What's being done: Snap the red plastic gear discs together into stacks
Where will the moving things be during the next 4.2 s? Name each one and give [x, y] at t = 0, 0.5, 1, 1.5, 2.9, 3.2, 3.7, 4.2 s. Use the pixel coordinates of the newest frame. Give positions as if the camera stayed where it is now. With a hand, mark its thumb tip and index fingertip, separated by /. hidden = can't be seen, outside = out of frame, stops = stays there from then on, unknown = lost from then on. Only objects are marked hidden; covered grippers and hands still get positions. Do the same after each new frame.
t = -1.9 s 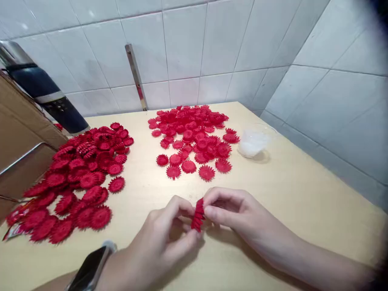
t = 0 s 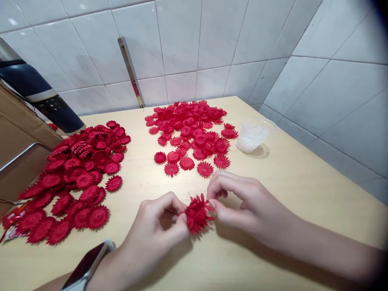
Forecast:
red gear disc stack: [196, 216] [192, 206] [186, 207] [188, 208] [188, 210] [188, 211] stops
red gear disc: hidden [203, 191] [211, 160] [208, 172] [226, 174] [233, 172] [237, 174] [231, 182]
left hand: [190, 216]/[187, 227] [188, 209]/[184, 218] [181, 205]/[177, 216] [182, 207]/[179, 218] stops
right hand: [215, 203]/[217, 209] [214, 187]/[213, 192] [218, 166]/[225, 170] [210, 182]/[203, 166] [222, 175]/[214, 175] [223, 176]/[218, 178] [225, 173]/[233, 199] [223, 176]/[234, 206]

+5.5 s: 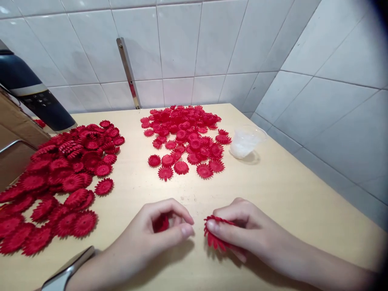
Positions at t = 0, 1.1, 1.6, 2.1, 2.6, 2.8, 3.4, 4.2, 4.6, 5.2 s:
red gear disc stack: [161, 223] [164, 224] [164, 226] [155, 216] [152, 205] [166, 203] [198, 222] [196, 229] [196, 224] [188, 228]
red gear disc: [218, 232] [204, 235] [198, 224] [205, 214] [235, 162] stops
red gear disc: hidden hidden hidden [192, 212] [176, 184] stops
left hand: [195, 228]/[192, 233] [189, 224]/[190, 241] [195, 231]/[196, 240] [183, 213]/[184, 222] [148, 184]/[165, 174] [175, 210]/[172, 179] [202, 242]/[204, 220] [203, 254]/[199, 228] [199, 235]/[203, 226] [175, 222]/[175, 220]
right hand: [202, 224]/[227, 260] [210, 230]/[208, 230] [203, 239]/[203, 246] [205, 216]/[211, 229] [217, 179]/[212, 166] [213, 192]/[206, 184] [198, 238]/[203, 242] [195, 245]/[203, 246] [198, 235]/[203, 246] [215, 224]/[220, 223]

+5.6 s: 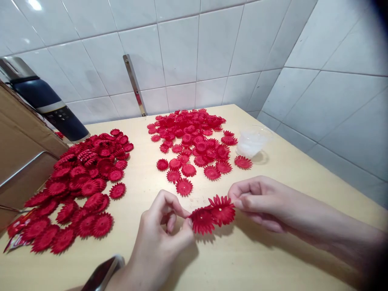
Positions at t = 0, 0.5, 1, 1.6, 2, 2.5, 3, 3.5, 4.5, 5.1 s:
red gear disc stack: [202, 221] [199, 212] [162, 184] [211, 220] [219, 232] [223, 223] [225, 221] [220, 230] [184, 240] [184, 240]
red gear disc: [222, 210] [225, 203] [233, 163] hidden hidden hidden hidden hidden hidden hidden
left hand: [185, 219]/[179, 217] [181, 210]/[171, 210] [157, 182]/[151, 177] [218, 217]/[209, 249] [218, 234]/[208, 261] [211, 234]/[224, 240] [214, 230]/[225, 236] [215, 233]/[216, 246] [205, 233]/[217, 236] [207, 234]/[215, 240]
right hand: [234, 210]/[244, 216] [235, 205]/[255, 211] [242, 172]/[255, 177] [242, 247]/[225, 243] [215, 223]/[238, 247] [217, 218]/[239, 244] [217, 216]/[232, 243] [216, 223]/[235, 249] [218, 225]/[219, 237] [215, 241]/[221, 247]

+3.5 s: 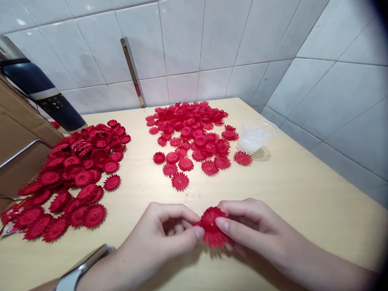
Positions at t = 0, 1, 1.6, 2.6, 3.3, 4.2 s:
red gear disc stack: [213, 226] [174, 236] [174, 236] [174, 236] [181, 236] [206, 221]
red gear disc: hidden [209, 221] [210, 222] [154, 151] stops
left hand: [207, 229]/[208, 243] [197, 229]/[208, 233] [199, 230]/[207, 236] [176, 214]/[169, 205] [179, 218]/[181, 228] [215, 247]/[215, 224]
right hand: [209, 219]/[226, 246] [210, 222]/[211, 234] [206, 238]/[213, 244] [217, 185]/[213, 176] [207, 244]/[206, 261] [207, 221]/[208, 220]

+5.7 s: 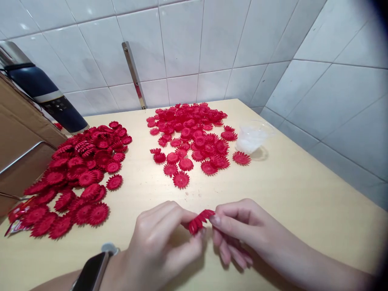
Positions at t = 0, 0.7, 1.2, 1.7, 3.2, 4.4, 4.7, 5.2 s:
red gear disc stack: [200, 221] [208, 218] [207, 224] [208, 224] [202, 211] [200, 191] [193, 185] [220, 203]
left hand: [198, 227]/[199, 234] [208, 240]/[207, 233] [207, 227]/[212, 236] [208, 227]/[213, 236] [187, 209]/[185, 221] [178, 175]/[176, 187] [181, 186]/[178, 197] [210, 214]/[210, 226]
right hand: [204, 216]/[215, 249] [205, 216]/[208, 225] [207, 225]/[211, 232] [207, 222]/[211, 233] [213, 196]/[223, 207] [220, 203]/[229, 216] [221, 187]/[218, 196] [206, 211]/[219, 228]

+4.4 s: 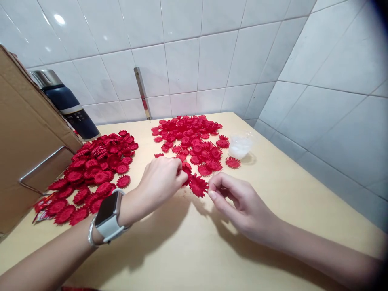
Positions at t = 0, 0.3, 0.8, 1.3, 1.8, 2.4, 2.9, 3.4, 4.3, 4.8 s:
red gear disc stack: [195, 184] [190, 179] [209, 190] [206, 195] [204, 212] [203, 221] stops
red gear disc: hidden hidden hidden [190, 191] [181, 176] [197, 189] [197, 188] [198, 191] stops
left hand: [179, 173]/[177, 183] [180, 180]/[178, 189] [202, 199]/[202, 209] [184, 189]/[183, 198] [173, 171]/[173, 179] [192, 194]/[195, 199] [192, 192]/[195, 203] [195, 195]/[197, 192] [200, 206]/[206, 192] [193, 193]/[196, 186]
right hand: [209, 192]/[216, 201] [209, 179]/[209, 188] [198, 195]/[208, 210] [207, 200]/[222, 218] [207, 217]/[214, 224] [193, 202]/[200, 213] [200, 200]/[202, 205] [204, 199]/[203, 209] [200, 196]/[203, 202] [202, 192]/[203, 189]

